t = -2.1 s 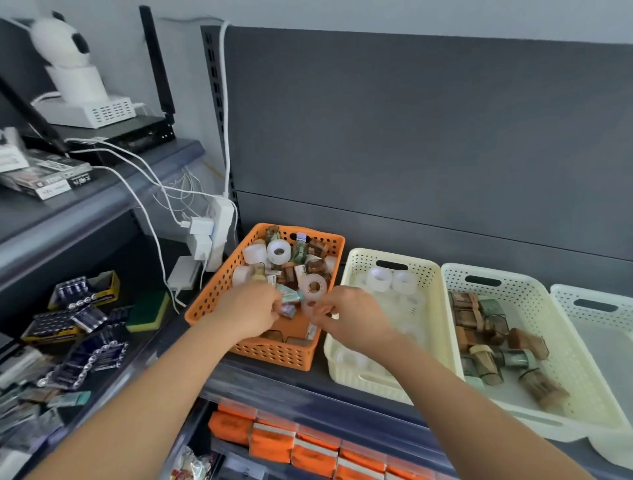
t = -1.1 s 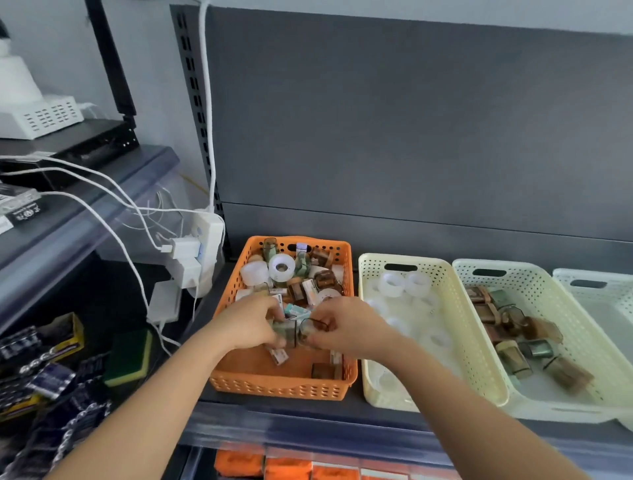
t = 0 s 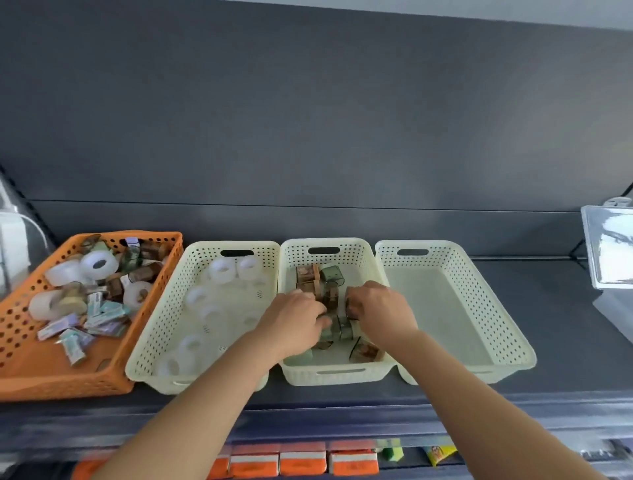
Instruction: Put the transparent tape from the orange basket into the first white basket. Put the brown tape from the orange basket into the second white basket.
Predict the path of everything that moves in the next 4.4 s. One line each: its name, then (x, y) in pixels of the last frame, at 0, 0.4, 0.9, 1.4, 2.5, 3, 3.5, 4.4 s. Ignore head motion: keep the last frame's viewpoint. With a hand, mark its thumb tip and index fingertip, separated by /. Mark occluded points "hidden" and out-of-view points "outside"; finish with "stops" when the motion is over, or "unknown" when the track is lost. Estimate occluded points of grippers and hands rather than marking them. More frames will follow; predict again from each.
green and brown pencil sharpeners: (336, 327) (335, 333) (305, 334) (305, 334) (305, 334) (305, 334) hidden hidden
bunch of purple and teal erasers: (87, 325) (87, 325) (87, 325) (87, 325) (83, 334) (169, 263) (382, 281) (418, 273)
left hand: (333, 314)/(325, 314) (340, 347)/(327, 316) (203, 294)/(206, 283) (32, 342)/(64, 332) (75, 345)/(83, 325) (166, 274)/(159, 270) (386, 290)/(379, 281) (398, 284)/(402, 276)
right hand: (363, 304)/(353, 304) (344, 302)/(340, 295) (265, 290)/(263, 274) (108, 317)/(117, 314) (92, 326)/(104, 318) (169, 267)/(183, 262) (385, 286)/(399, 284) (439, 286)/(433, 280)

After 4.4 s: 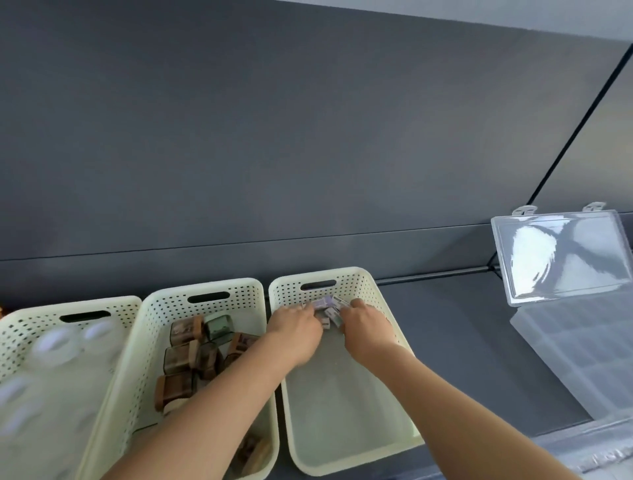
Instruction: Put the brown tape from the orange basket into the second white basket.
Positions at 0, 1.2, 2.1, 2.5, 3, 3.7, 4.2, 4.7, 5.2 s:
transparent tape roll: outside outside outside outside outside (15, 385) hidden hidden hidden
transparent tape roll: hidden hidden hidden outside outside (65, 373) hidden hidden hidden
left hand: (302, 329)/(310, 316) outside outside outside outside (3, 399)/(20, 374) outside/(28, 381) outside outside
right hand: (349, 325)/(345, 316) outside outside outside outside (60, 379)/(74, 386) (54, 384)/(77, 365) outside outside

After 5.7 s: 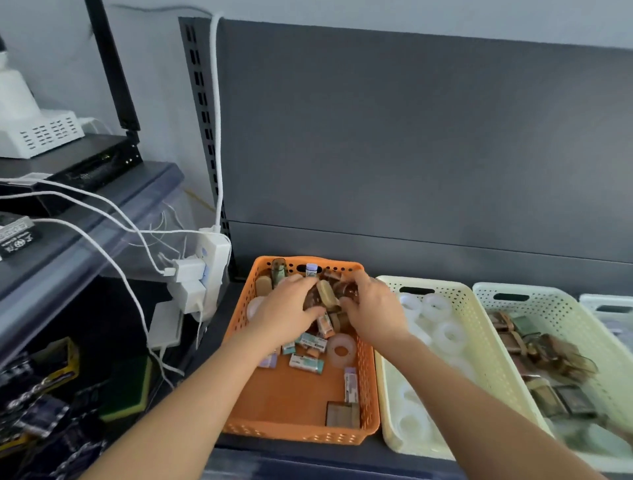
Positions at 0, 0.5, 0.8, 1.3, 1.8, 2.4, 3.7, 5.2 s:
bunch of brown pencil sharpeners: (329, 295) (502, 308) (578, 356) (559, 383) stops
transparent tape roll: (256, 308) (256, 308) (256, 308) (256, 308) (256, 308) hidden (309, 314) (422, 370)
transparent tape roll: (341, 349) (341, 349) (341, 349) (341, 349) hidden hidden (337, 323) (463, 374)
left hand: (328, 303)/(321, 270) (476, 315)/(470, 285) (554, 363)/(550, 323) (561, 396)/(545, 352) (457, 354)/(451, 326) (266, 367)/(263, 373) (307, 317)/(308, 305) (261, 351)/(274, 356)
right hand: (344, 294)/(348, 278) (498, 307)/(509, 296) (589, 358)/(582, 338) (581, 380)/(578, 368) (495, 361)/(486, 332) (316, 373)/(315, 358) (340, 313)/(332, 305) (319, 361)/(321, 349)

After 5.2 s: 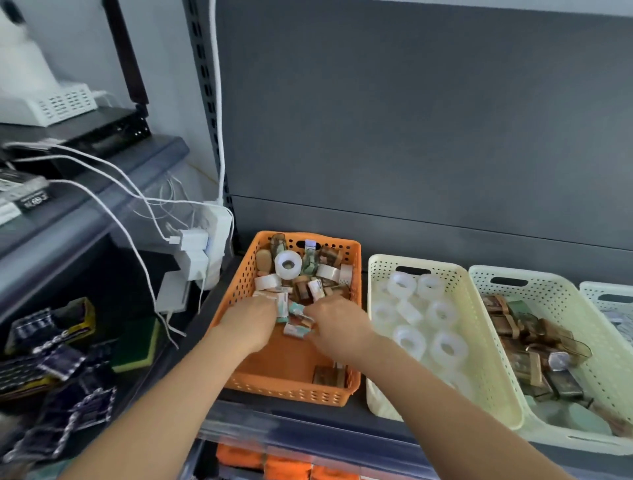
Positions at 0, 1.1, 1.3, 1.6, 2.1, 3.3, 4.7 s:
bunch of pastel erasers: (294, 319) (291, 317) (311, 301) (394, 292) outside outside hidden
left hand: (255, 317)/(268, 323) (281, 332)/(284, 319) (305, 307)/(304, 279) (386, 300)/(387, 292) outside outside (296, 376)/(297, 350)
right hand: (308, 328)/(311, 318) (301, 329)/(303, 317) (316, 302)/(320, 289) (396, 296)/(400, 295) outside outside (359, 366)/(347, 341)

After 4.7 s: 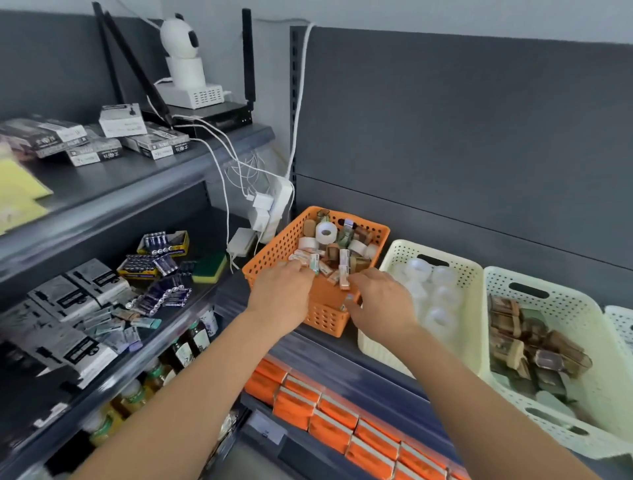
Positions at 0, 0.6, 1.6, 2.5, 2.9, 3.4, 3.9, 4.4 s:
transparent tape roll with white core: (325, 233) (325, 233) (369, 215) (424, 291) hidden hidden hidden hidden
transparent tape roll: (308, 243) (310, 242) (355, 235) (402, 307) hidden hidden hidden hidden
bunch of brown pencil sharpeners: hidden hidden hidden (334, 248) (332, 250) (330, 251) (333, 243) (408, 234)
left hand: (303, 287)/(310, 273) (298, 244)/(307, 239) (351, 230)/(349, 227) (397, 281)/(397, 283) (342, 253)/(350, 256) (326, 259)/(330, 244) (336, 246)/(335, 237) (399, 236)/(402, 214)
right hand: (352, 297)/(349, 282) (329, 252)/(329, 237) (367, 227)/(369, 217) (419, 289)/(427, 277) (360, 263)/(359, 257) (334, 307)/(339, 304) (327, 260)/(334, 249) (418, 247)/(429, 232)

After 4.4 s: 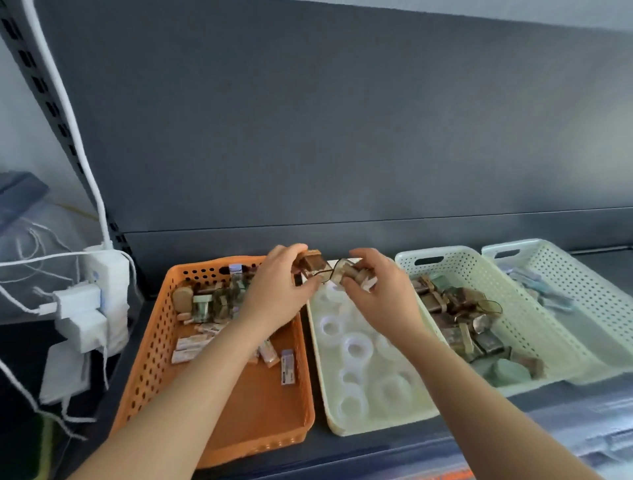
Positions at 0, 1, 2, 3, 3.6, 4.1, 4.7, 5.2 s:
bunch of brown pencil sharpeners: (331, 268) (459, 298) (459, 298) (459, 298) hidden hidden hidden hidden
bunch of orange and white erasers: (195, 345) (195, 345) (231, 332) (236, 323) (403, 302) (623, 326) (593, 315) (620, 326)
left hand: (320, 274)/(309, 243) (440, 304)/(444, 285) (194, 361)/(205, 347) (208, 350)/(212, 334) (390, 313)/(380, 294) (596, 330)/(586, 308) (557, 318)/(557, 317) (570, 311)/(574, 296)
right hand: (347, 278)/(349, 255) (470, 290)/(467, 259) (260, 340)/(258, 321) (242, 314)/(240, 302) (410, 301)/(417, 289) (601, 321)/(606, 310) (590, 320)/(572, 303) (590, 324)/(575, 314)

